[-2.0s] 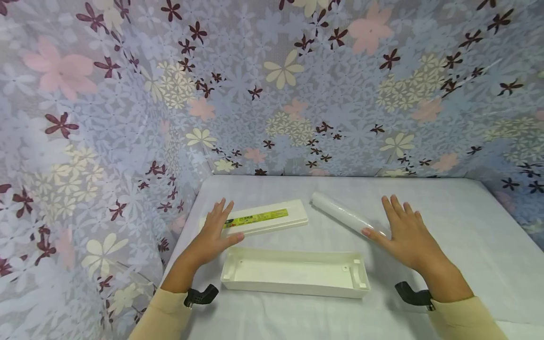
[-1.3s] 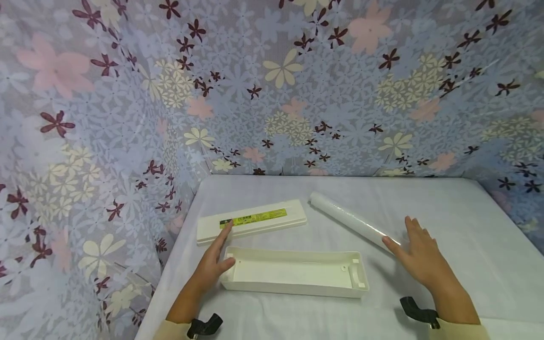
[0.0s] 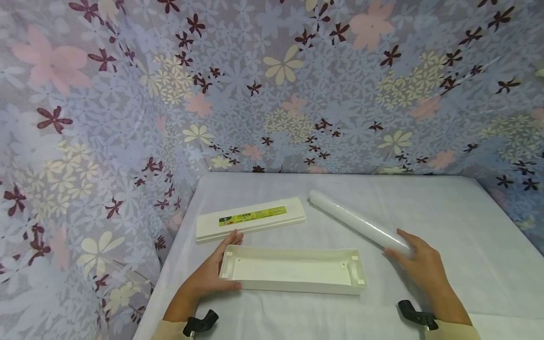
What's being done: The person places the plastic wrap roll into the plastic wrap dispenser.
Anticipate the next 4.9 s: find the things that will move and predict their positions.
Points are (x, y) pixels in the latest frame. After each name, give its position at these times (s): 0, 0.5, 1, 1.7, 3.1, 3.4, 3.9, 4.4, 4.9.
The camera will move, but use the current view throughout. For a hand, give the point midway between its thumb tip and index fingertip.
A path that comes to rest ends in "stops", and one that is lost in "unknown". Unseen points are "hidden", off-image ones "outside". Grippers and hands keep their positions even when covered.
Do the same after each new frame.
right hand: (397, 238) (398, 238) (400, 234) (403, 232) (403, 227) (403, 226) (401, 224) (399, 224) (395, 226)

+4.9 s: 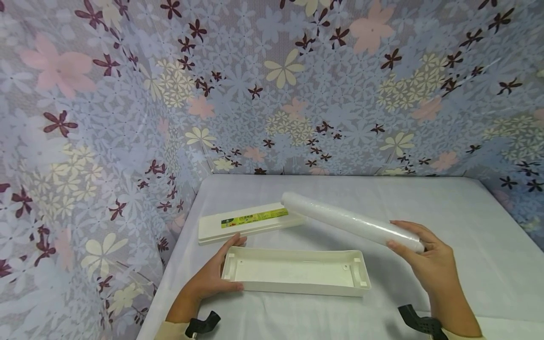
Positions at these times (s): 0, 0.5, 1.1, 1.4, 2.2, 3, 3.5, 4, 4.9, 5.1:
plastic wrap roll: (351, 221) (347, 223) (343, 226) (338, 227) (328, 231) (321, 235) (317, 238) (313, 242) (306, 250) (305, 253)
right hand: (397, 228) (393, 229) (391, 230) (388, 231) (380, 233) (375, 237) (371, 238) (367, 239) (358, 245) (357, 247)

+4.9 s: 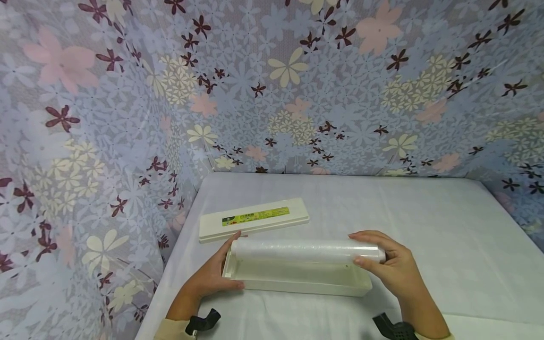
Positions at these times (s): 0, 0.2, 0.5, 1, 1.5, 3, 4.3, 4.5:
plastic wrap roll: (308, 250) (306, 253) (305, 254) (304, 258) (302, 260) (298, 262) stops
right hand: (360, 247) (359, 248) (357, 248) (354, 251) (351, 253) (345, 254) (343, 259) (343, 261)

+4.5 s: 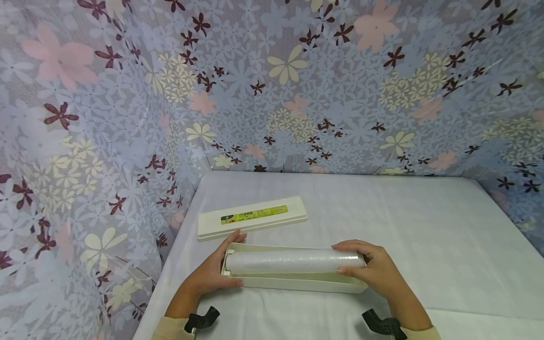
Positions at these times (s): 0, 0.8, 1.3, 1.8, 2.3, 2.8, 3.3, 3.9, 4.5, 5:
right hand: (342, 257) (341, 263) (340, 265) (340, 266) (340, 268) (339, 267) (339, 268) (341, 266) (350, 262) (360, 260)

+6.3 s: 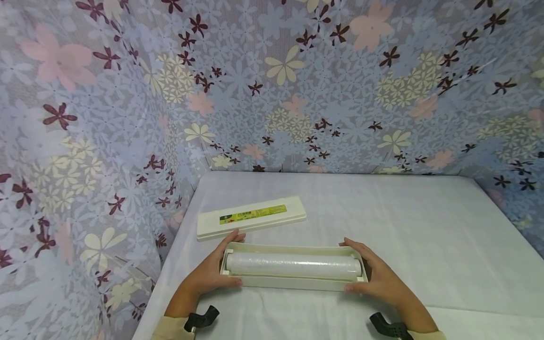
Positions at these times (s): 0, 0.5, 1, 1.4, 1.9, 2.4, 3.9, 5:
left hand: (248, 252) (247, 252) (246, 251) (240, 242) (229, 229) (220, 216) (229, 221) (220, 225)
right hand: (350, 260) (350, 260) (350, 261) (350, 260) (350, 260) (351, 260) (348, 265) (337, 283)

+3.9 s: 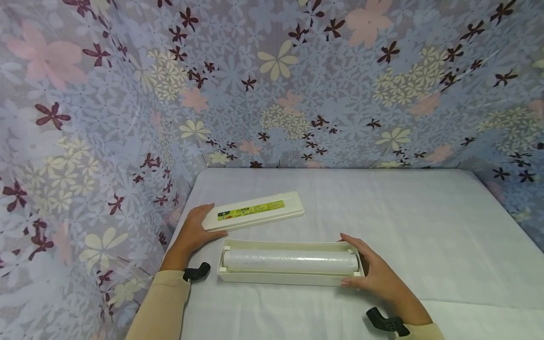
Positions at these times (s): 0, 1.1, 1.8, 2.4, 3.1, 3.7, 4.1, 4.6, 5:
white dispenser lid with yellow-green label: (250, 212) (242, 216) (232, 215) (244, 214) (248, 221) (254, 229) (259, 234) (266, 240) (271, 245)
left hand: (228, 218) (219, 222) (207, 221) (216, 222) (219, 228) (223, 234) (227, 237) (233, 242) (237, 246)
right hand: (347, 256) (337, 274) (334, 277) (344, 262) stops

